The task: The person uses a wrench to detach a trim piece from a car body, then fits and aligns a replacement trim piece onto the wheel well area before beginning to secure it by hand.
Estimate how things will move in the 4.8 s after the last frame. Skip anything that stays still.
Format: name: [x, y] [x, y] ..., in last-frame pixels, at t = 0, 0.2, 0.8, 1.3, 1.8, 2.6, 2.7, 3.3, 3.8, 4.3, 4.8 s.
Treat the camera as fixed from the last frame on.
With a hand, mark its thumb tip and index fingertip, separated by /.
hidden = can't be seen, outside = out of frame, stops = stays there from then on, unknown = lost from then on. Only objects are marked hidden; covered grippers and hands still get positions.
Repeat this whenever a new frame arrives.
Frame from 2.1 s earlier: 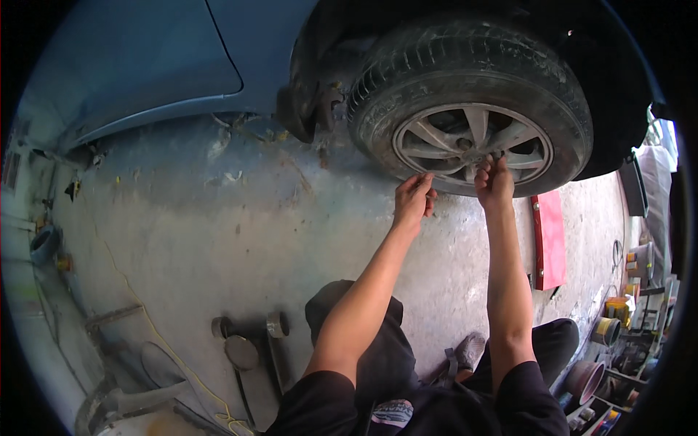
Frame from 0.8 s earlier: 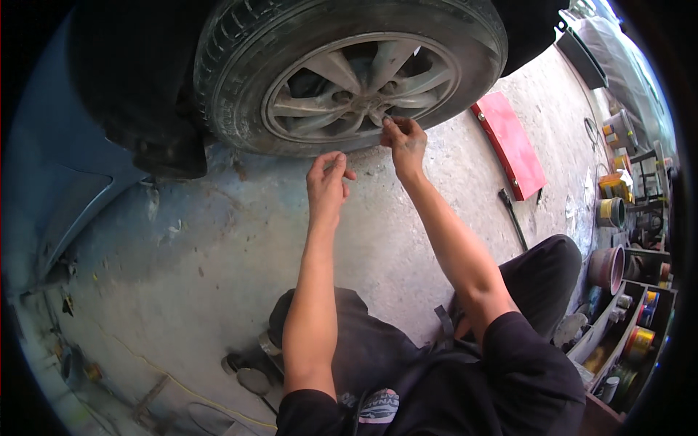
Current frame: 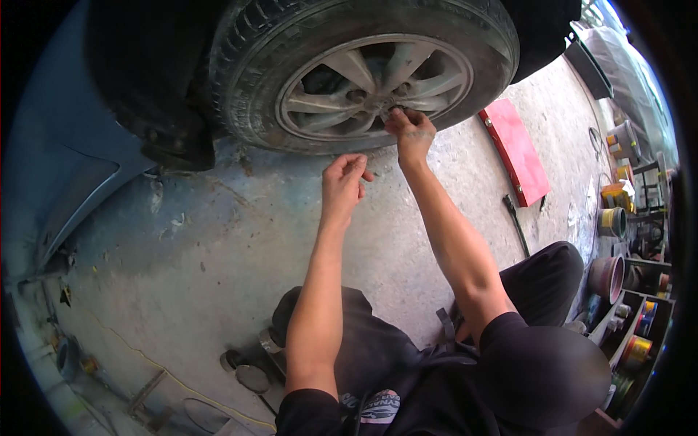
metal lug nut: hidden hidden hidden hidden hidden hidden hidden hidden [347, 161] [349, 161] [361, 156]
left hand: [366, 158]/[369, 163] [365, 158]/[368, 162] [367, 159]/[371, 163] [369, 158]/[373, 162] [367, 159]/[372, 161] [364, 160]/[368, 160] [363, 161]/[366, 160] [350, 157]/[351, 156] [344, 155]/[347, 155] [343, 158]/[344, 154] [354, 160]/[356, 158]
right hand: [395, 109]/[399, 112] [395, 109]/[399, 112] [402, 107]/[397, 114] [397, 109]/[392, 117] [401, 108]/[392, 120] [404, 106]/[393, 115] [404, 105]/[392, 114] [404, 109]/[393, 119] [401, 107]/[385, 118] [355, 172]/[356, 156] [368, 159]/[367, 151]

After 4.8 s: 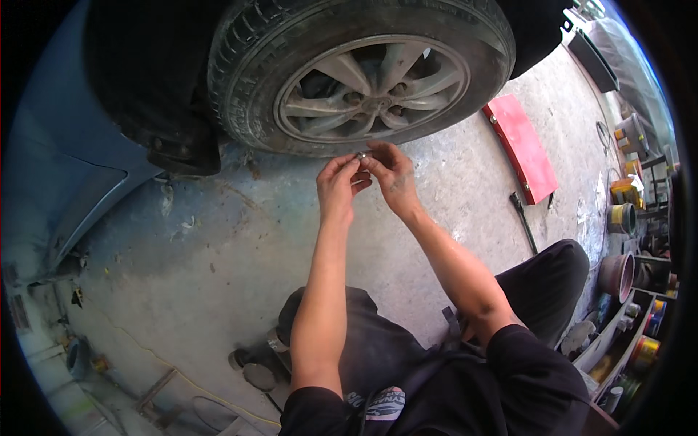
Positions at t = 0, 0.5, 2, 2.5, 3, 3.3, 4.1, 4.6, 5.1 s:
metal lug nut: [362, 157] [363, 130] [365, 118] [364, 120] hidden hidden [363, 116] [363, 117] hidden
left hand: [355, 161]/[357, 159] [351, 159]/[352, 152] [353, 161]/[339, 140] [354, 148]/[332, 113] [368, 147]/[341, 116] [366, 140]/[332, 113] [348, 158]/[328, 133] [349, 149]/[330, 126] [345, 133]/[351, 136]
right hand: [368, 160]/[368, 152] [363, 130]/[367, 129] [369, 116]/[360, 123] [367, 124]/[362, 122] [385, 110]/[371, 111] [387, 108]/[376, 110] [372, 112]/[359, 119] [367, 114]/[350, 123] [452, 224]/[450, 211]

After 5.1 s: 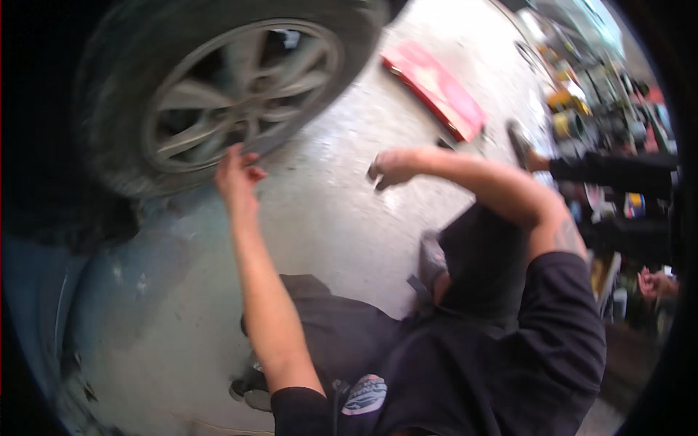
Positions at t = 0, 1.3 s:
left hand: [232, 146]/[242, 144] [232, 130]/[235, 134]
right hand: [378, 193]/[372, 179] [477, 191]/[478, 186]

